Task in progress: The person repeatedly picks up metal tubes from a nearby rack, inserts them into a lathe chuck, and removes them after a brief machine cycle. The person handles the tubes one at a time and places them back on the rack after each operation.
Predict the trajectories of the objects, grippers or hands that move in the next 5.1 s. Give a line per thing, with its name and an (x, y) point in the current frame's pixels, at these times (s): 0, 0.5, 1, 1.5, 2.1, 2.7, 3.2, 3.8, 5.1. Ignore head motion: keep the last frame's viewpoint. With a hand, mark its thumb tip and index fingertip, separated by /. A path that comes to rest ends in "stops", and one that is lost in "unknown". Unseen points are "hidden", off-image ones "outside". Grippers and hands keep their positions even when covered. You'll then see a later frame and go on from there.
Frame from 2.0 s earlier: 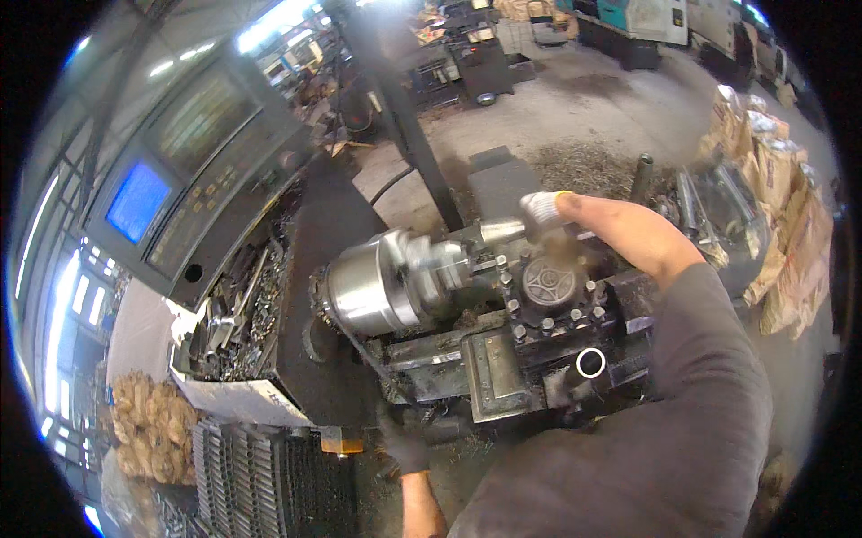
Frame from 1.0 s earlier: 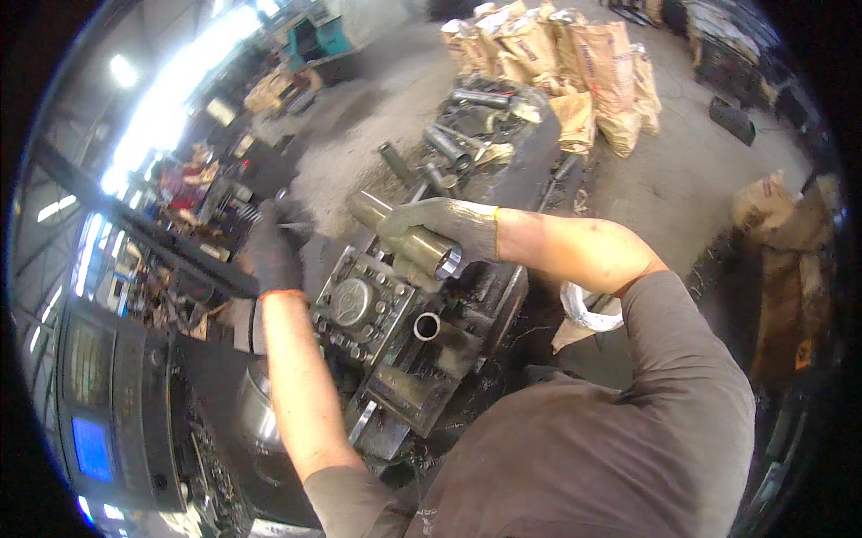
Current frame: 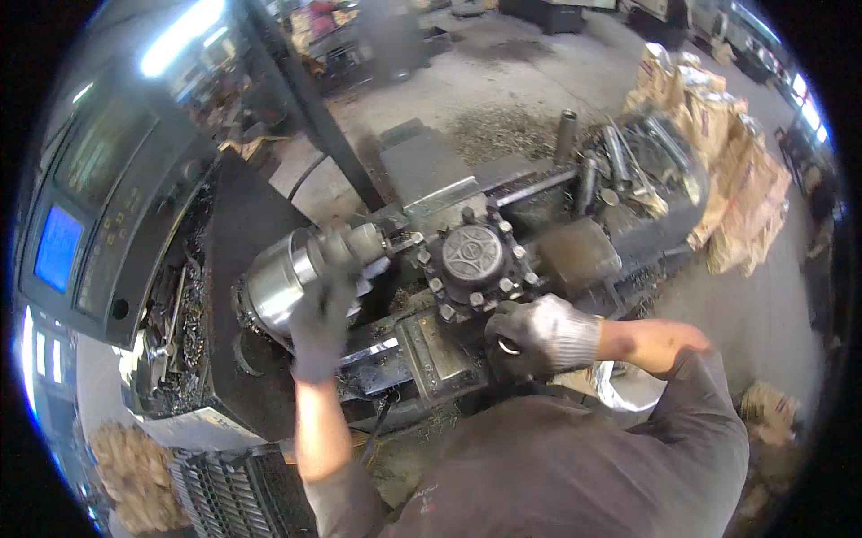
steel tube: (513, 350) (422, 204) (405, 237) (382, 244) (380, 242) (380, 242) hidden hidden hidden
left hand: (344, 287)/(339, 274) (337, 453)/(337, 436) (301, 473)/(306, 457) (307, 470)/(312, 462) (193, 233)/(153, 215) (420, 464)/(413, 464) (595, 521)/(600, 520) (576, 525)/(583, 516) (665, 530)/(663, 526)
right hand: (506, 355)/(500, 335) (465, 200)/(466, 185) (441, 239)/(422, 223) (401, 222)/(378, 192) (646, 325)/(645, 319) (586, 317)/(583, 314) (503, 360)/(501, 360) (429, 453)/(428, 451) unknown

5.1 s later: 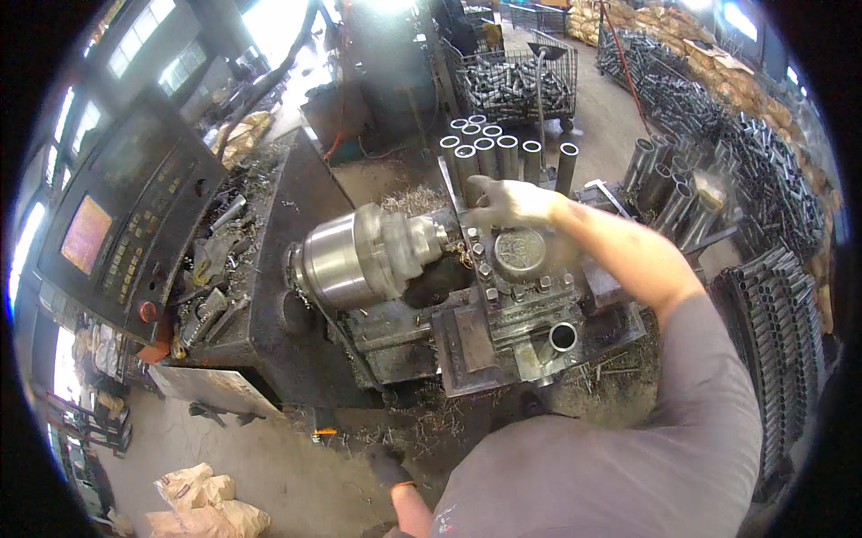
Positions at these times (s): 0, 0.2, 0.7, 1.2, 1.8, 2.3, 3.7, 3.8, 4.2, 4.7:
steel tube: (439, 235) (439, 235) (439, 235) (440, 233) (508, 224) (503, 222) (503, 222) (503, 222) (503, 210) (584, 191)
steel tube: (554, 346) (554, 346) (554, 346) (554, 346) (554, 346) (552, 357) (450, 243) (430, 238) (451, 235) hidden
left hand: (376, 443)/(378, 440) (412, 449)/(412, 448) (410, 423)/(404, 418) (451, 269)/(438, 233) (443, 298)/(428, 271) (539, 379)/(534, 349) (307, 456)/(322, 458) (309, 455)/(322, 458) (295, 448)/(295, 453) (183, 281)/(159, 262)
right hand: (469, 221)/(473, 178) (450, 250)/(458, 245) (461, 210)/(456, 201) (463, 251)/(462, 245) (544, 235)/(533, 215) (570, 218)/(566, 206) (464, 247)/(454, 234) (444, 247)/(413, 231) (528, 206)/(528, 203) (567, 205)/(566, 165)

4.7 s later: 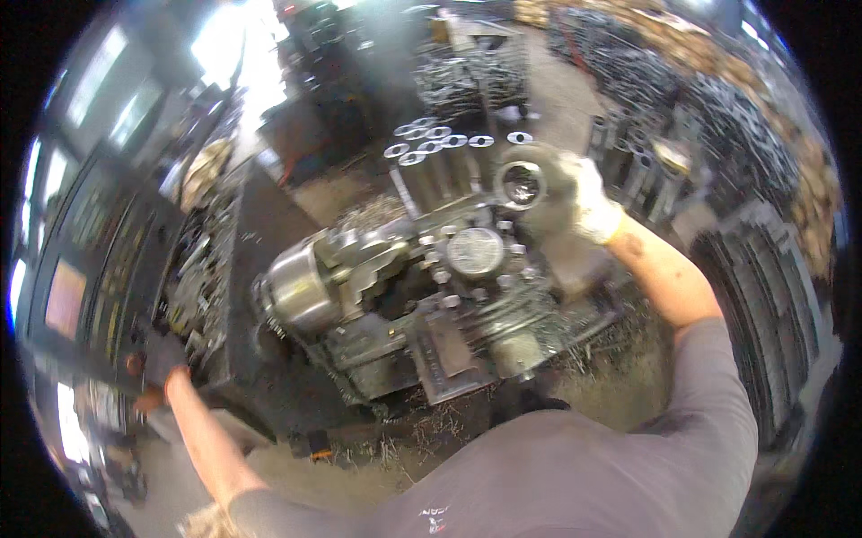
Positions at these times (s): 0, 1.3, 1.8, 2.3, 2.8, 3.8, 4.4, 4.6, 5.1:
steel tube: (529, 186) outside hidden hidden hidden hidden hidden hidden hidden
left hand: (162, 327)/(137, 312) outside (646, 486)/(647, 485) (719, 523)/(725, 505) outside unknown
right hand: (518, 200)/(511, 160) outside outside outside unknown

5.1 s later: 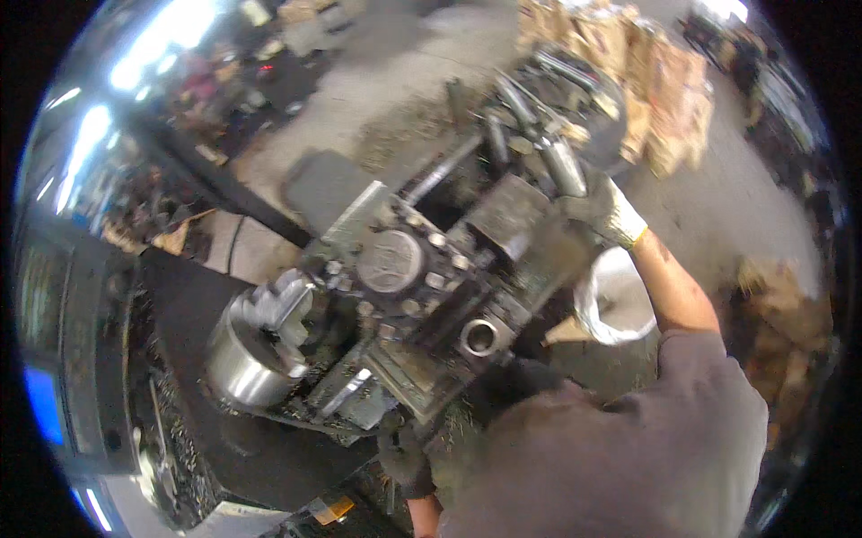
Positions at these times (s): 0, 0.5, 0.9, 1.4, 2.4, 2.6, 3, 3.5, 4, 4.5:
steel tube: (478, 340) (478, 340) (476, 351) (333, 216) (311, 290) (304, 289) (304, 289) (304, 289) hidden hidden
left hand: (401, 429)/(393, 417) (422, 407)/(412, 393) (411, 424)/(403, 415) (403, 452)/(398, 445) (353, 517)/(357, 509) (345, 525)/(339, 530) (156, 355)/(118, 359) (332, 425)/(307, 422) (624, 480)/(628, 479) (633, 439)/(629, 432)
right hand: (565, 209)/(555, 178) (578, 273)/(564, 248) (475, 361)/(464, 337) (379, 192)/(370, 179) (332, 275)/(304, 264) (365, 198)/(350, 176) (507, 217)/(477, 203) (484, 377)/(471, 383) (484, 476)/(476, 479) (451, 465)/(445, 463)

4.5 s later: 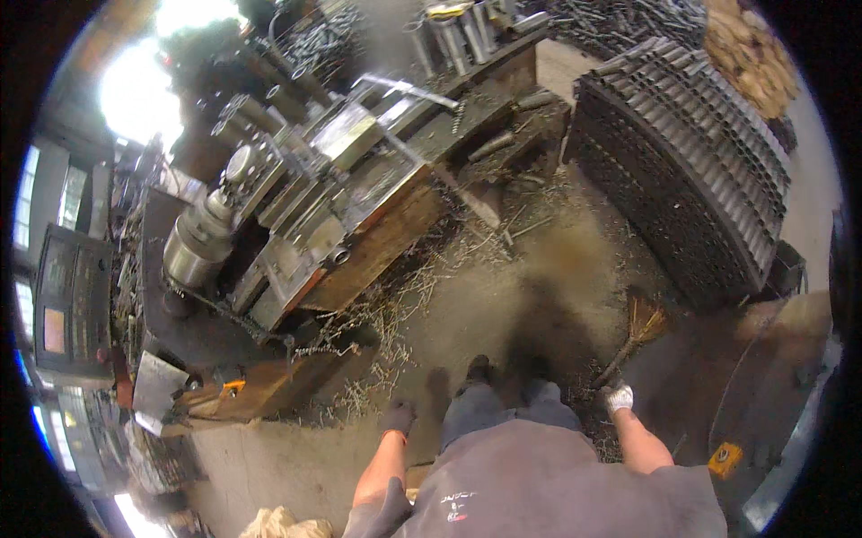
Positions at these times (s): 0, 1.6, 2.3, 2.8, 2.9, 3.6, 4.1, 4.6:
steel tube: hidden hidden (707, 129) (531, 236) (468, 293) (247, 262) (257, 251) (257, 251)
steel tube: hidden hidden (714, 133) (543, 221) (526, 237) (310, 225) (290, 216) (290, 216)
left hand: (407, 399)/(410, 399) (430, 314)/(427, 311) (541, 239)/(530, 244) (517, 225)/(527, 229) (451, 287)/(455, 289) (271, 249)/(262, 252) (288, 292)/(273, 288) (287, 337)/(280, 330)
right hand: (602, 388)/(606, 385) (655, 246)/(667, 244) (706, 143)/(702, 149) (572, 245)/(568, 231) (558, 257)/(551, 241) (316, 248)/(303, 227) (258, 164)/(246, 143) (243, 164)/(245, 166)

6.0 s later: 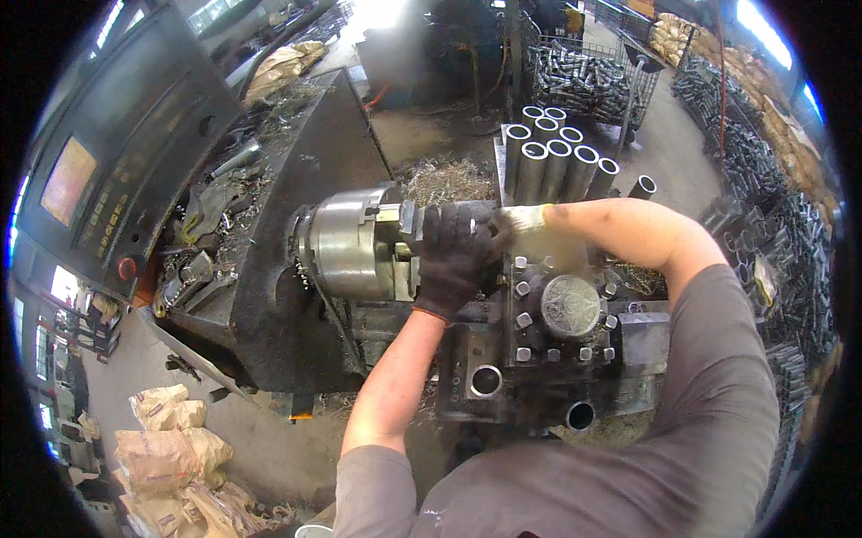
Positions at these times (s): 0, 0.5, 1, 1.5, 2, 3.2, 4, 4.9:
steel tube: (496, 231) (547, 241) (546, 240) (545, 239) (543, 238) (693, 439) outside outside
steel tube: (483, 379) (483, 379) (433, 309) (509, 242) (473, 232) (473, 308) hidden hidden
left hand: (488, 252)/(484, 227) (490, 263)/(485, 232) (420, 305)/(413, 271) (298, 416)/(312, 407) (280, 421)/(295, 426) (187, 250)/(143, 230) outside outside
right hand: (514, 258)/(504, 253) (588, 256)/(574, 243) (502, 311)/(482, 274) (544, 260)/(549, 239) (483, 241)/(462, 214) (677, 453)/(670, 413) outside outside

